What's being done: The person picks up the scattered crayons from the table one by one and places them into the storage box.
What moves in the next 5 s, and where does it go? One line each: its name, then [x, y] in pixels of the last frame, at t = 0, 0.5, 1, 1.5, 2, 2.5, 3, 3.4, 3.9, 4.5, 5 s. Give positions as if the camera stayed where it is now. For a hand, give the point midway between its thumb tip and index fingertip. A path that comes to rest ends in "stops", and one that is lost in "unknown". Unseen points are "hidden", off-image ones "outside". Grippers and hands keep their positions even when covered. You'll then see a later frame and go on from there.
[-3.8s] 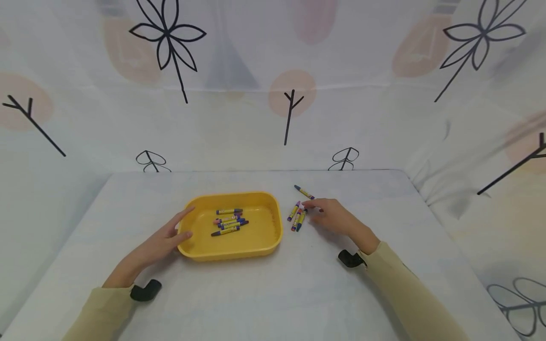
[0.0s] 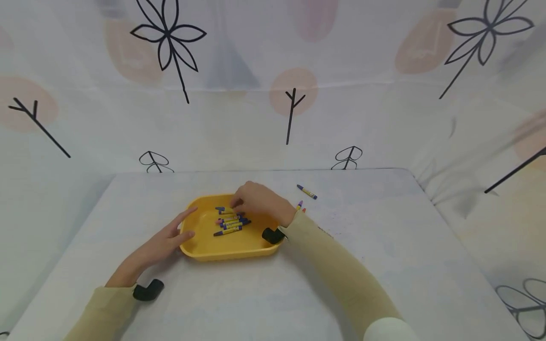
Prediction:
blue crayon with yellow wrapper: [226, 209] [230, 220] stops
pink crayon with yellow wrapper: [298, 218] [298, 218] [298, 218] [298, 218] [298, 218] [297, 225] [301, 222] [305, 214] [287, 199] [244, 192] [230, 191]
right hand: [238, 212] [245, 219] [246, 218] [273, 195] [308, 212] [309, 224] [312, 224] [316, 214] [296, 202] [254, 194] [238, 192]

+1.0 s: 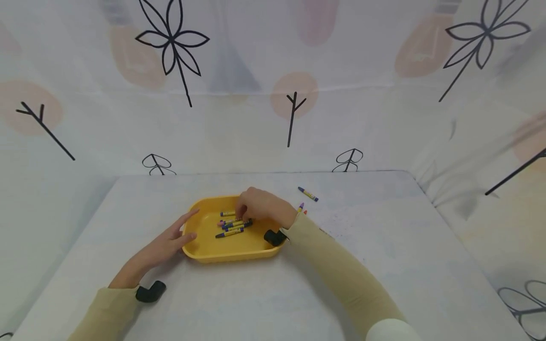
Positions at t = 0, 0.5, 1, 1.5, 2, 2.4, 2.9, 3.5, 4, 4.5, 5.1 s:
pink crayon with yellow wrapper: [305, 212] [305, 212] [305, 212] [298, 225] [302, 223] [306, 215] [288, 200] [246, 194] [232, 193] [230, 210] [231, 220]
right hand: [248, 220] [275, 197] [310, 213] [310, 225] [314, 225] [317, 216] [297, 204] [256, 196] [239, 194] [239, 211] [243, 218]

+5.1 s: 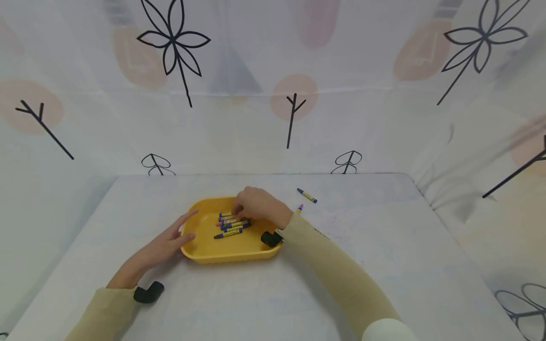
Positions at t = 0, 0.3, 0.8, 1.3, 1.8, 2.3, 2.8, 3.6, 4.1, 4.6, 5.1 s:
purple crayon with yellow wrapper: [299, 209] [299, 209] [299, 209] [295, 212] [294, 214] [294, 208] [283, 195] [239, 186] [228, 201] [230, 216] [231, 218]
right hand: [242, 219] [242, 214] [277, 196] [307, 214] [307, 217] [306, 210] [293, 198] [247, 188] [238, 204] [240, 215] [243, 219]

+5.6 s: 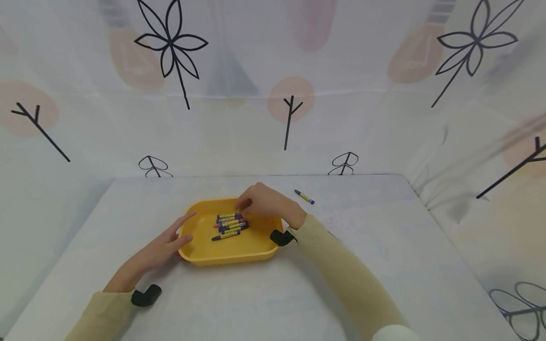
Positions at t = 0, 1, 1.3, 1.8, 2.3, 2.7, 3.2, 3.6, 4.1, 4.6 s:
dark gray crayon with yellow wrapper: [305, 196] [304, 197] [305, 196] [304, 196] [300, 193] [290, 189] [258, 185] [238, 188] [227, 201] [227, 215]
right hand: [246, 213] [313, 197] [315, 199] [316, 200] [313, 196] [301, 192] [270, 187] [249, 189] [238, 204] [240, 215]

